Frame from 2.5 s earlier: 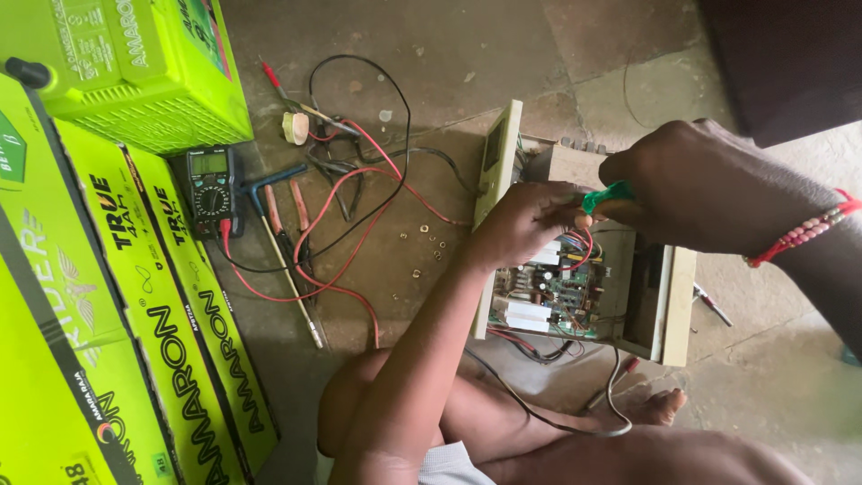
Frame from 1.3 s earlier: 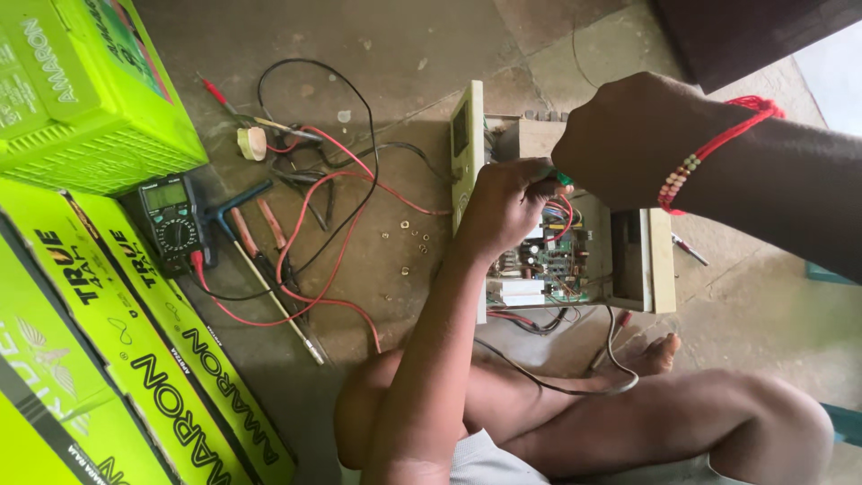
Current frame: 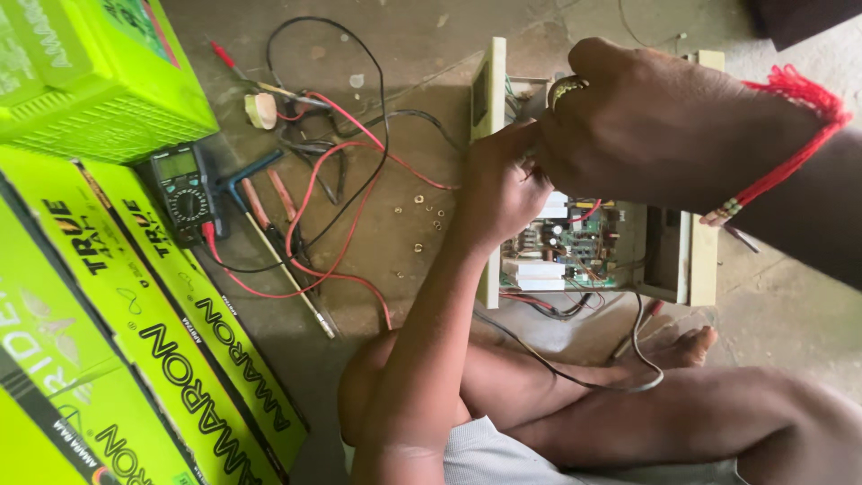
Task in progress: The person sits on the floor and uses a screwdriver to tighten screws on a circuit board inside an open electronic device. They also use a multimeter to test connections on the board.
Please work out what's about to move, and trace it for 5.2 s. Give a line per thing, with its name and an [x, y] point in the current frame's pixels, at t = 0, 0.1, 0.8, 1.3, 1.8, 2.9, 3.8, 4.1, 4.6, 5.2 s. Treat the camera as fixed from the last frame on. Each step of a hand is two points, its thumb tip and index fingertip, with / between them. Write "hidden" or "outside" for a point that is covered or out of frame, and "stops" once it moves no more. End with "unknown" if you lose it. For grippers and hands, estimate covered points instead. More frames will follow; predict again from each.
green-handled screwdriver with yellow shaft: hidden hidden [563, 145] [584, 144] [588, 144] [585, 141] [581, 151] [584, 155] [571, 149] [564, 145]
left hand: [559, 154]/[559, 142] [563, 154]/[558, 144] [575, 171]/[544, 149] [559, 164]/[561, 150] [569, 168]/[561, 152] [564, 164]/[559, 152] [568, 174]/[558, 159] [582, 181]/[558, 159] [571, 172]/[547, 156] [552, 170]/[549, 144]
right hand: [584, 151]/[598, 135] [567, 152]/[568, 135] [575, 166]/[602, 113] [624, 151]/[594, 94] [588, 147]/[585, 80] [625, 138]/[599, 72] [606, 159]/[591, 82] [594, 155]/[586, 91] [582, 165]/[597, 76] [595, 153]/[567, 86]

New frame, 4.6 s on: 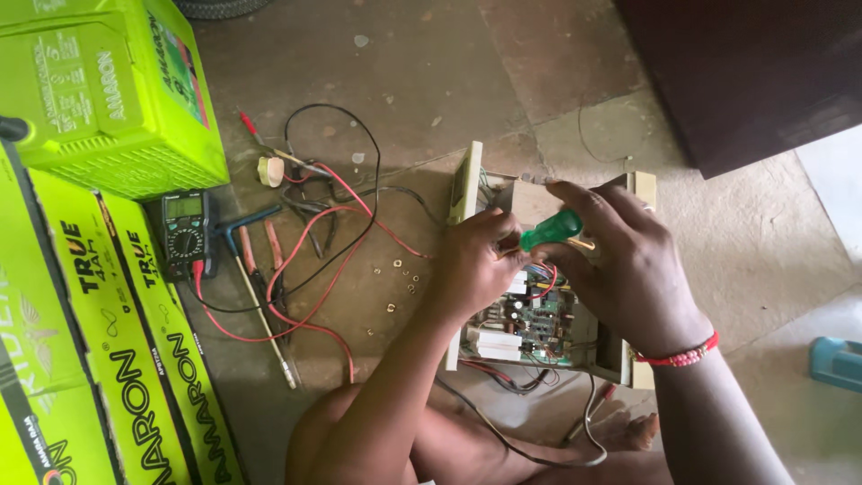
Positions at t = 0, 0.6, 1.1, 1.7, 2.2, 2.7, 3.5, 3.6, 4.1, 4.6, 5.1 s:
right hand: [541, 250]/[553, 185] [552, 242]/[531, 189] [547, 239]/[533, 192] [547, 234]/[535, 190] [542, 240]/[543, 185] [553, 248]/[547, 188] [549, 240]/[550, 185] [547, 235]/[547, 188] [551, 242]/[557, 180] [564, 244]/[556, 185] [550, 247]/[555, 185]

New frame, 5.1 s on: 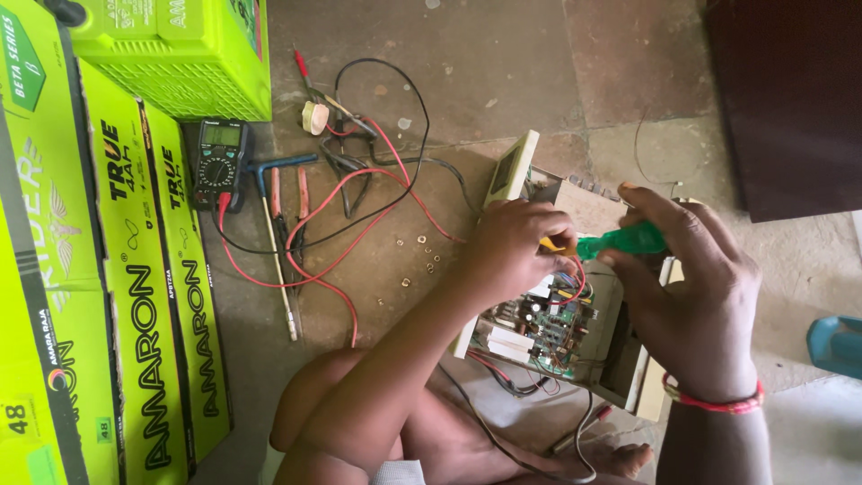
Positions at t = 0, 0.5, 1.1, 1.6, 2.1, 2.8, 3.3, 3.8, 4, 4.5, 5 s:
green-handled screwdriver with yellow shaft: [598, 245] [593, 246] [590, 245] [593, 241] [592, 238] [557, 194] [559, 194] [561, 196] [549, 197] [555, 204] [561, 203]
left hand: [572, 266]/[561, 247] [574, 268]/[561, 249] [575, 272]/[552, 245] [570, 266]/[559, 245] [572, 261]/[559, 242] [550, 221]/[525, 203] [547, 223]/[524, 203] [556, 227]/[532, 201] [556, 227]/[529, 201] [573, 230]/[543, 211] [567, 230]/[543, 202]
right hand: [601, 253]/[628, 190] [599, 252]/[626, 185] [590, 246]/[627, 187] [597, 240]/[634, 195] [601, 239]/[631, 193] [529, 266]/[528, 259] [491, 254]/[492, 221] [490, 264]/[482, 230] [488, 271]/[483, 238] [495, 268]/[494, 241] [493, 260]/[496, 245]

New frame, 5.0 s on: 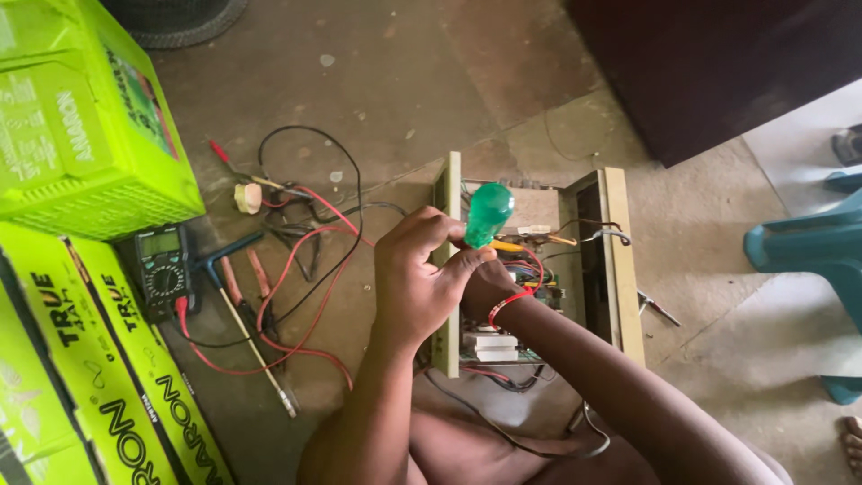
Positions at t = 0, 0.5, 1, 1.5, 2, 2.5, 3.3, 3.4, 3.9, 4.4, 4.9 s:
green-handled screwdriver with yellow shaft: [482, 229] [487, 229] [484, 230] [484, 228] [479, 226] [411, 242] [422, 249] [424, 257] [490, 283] [487, 284] [491, 290]
left hand: [495, 251]/[466, 233] [494, 254]/[462, 238] [491, 256]/[460, 241] [489, 254]/[459, 241] [488, 252]/[455, 238] [457, 245]/[438, 239] [474, 262]/[453, 247] [484, 268]/[466, 253] [524, 289]/[508, 277] [521, 290]/[510, 277] [525, 296]/[513, 276]
right hand: [451, 279]/[449, 265] [441, 281]/[440, 238] [439, 285]/[436, 239] [449, 291]/[433, 265] [459, 291]/[444, 278] [474, 307]/[458, 295] [661, 314]/[661, 308] [674, 314]/[674, 310] [619, 312]/[615, 312] [619, 343]/[617, 344] [618, 346]/[617, 346]

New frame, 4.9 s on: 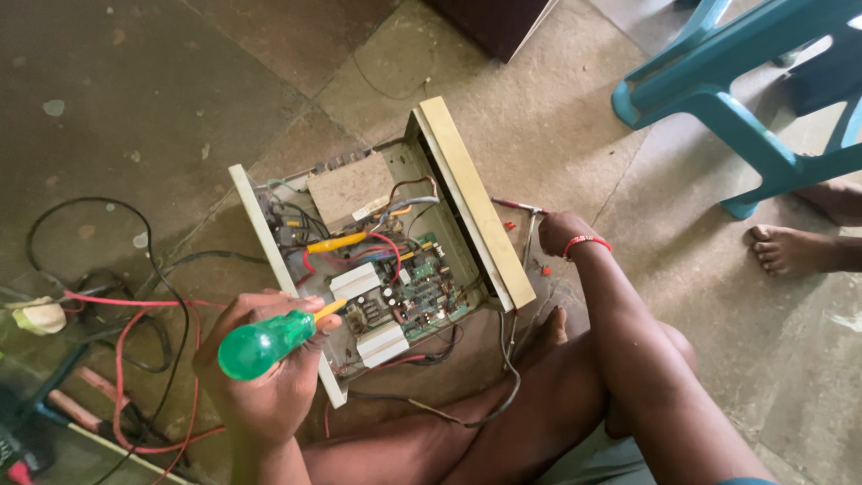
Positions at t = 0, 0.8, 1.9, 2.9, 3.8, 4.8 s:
green-handled screwdriver with yellow shaft: [287, 334] [280, 339] [452, 293] [547, 164] [532, 164] [539, 159]
left hand: [335, 316]/[309, 303] [335, 321]/[312, 310] [405, 353]/[393, 333] [305, 344]/[305, 334] [292, 345]/[299, 346] [279, 345]/[285, 344]
right hand: [551, 245]/[551, 245] [557, 191]/[553, 191] [477, 334]/[466, 329] [545, 191]/[537, 198] [533, 191]/[526, 196] [542, 188]/[534, 195]

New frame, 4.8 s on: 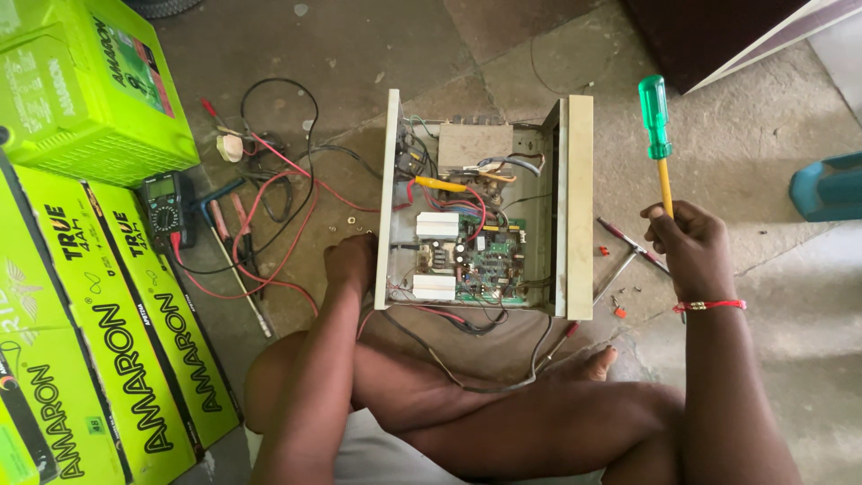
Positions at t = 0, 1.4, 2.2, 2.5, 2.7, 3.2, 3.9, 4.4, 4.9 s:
green-handled screwdriver with yellow shaft: [664, 182] [729, 192] [627, 206] [599, 228] [595, 232] [597, 290] [600, 304] [597, 306] hidden
left hand: [370, 249]/[375, 252] [402, 269]/[404, 269] [451, 305]/[455, 265] [439, 284]/[449, 271] [448, 292]/[455, 268] [452, 296]/[456, 267] [443, 294]/[453, 268] [449, 292]/[452, 263] [411, 249]/[402, 235]
right hand: [653, 211]/[643, 217] [706, 196]/[694, 193] [617, 200]/[610, 207] [591, 218]/[597, 220] [584, 225]/[593, 224] [581, 227]/[591, 230] [585, 232]/[589, 227] [593, 213]/[597, 214] [540, 279]/[539, 273]

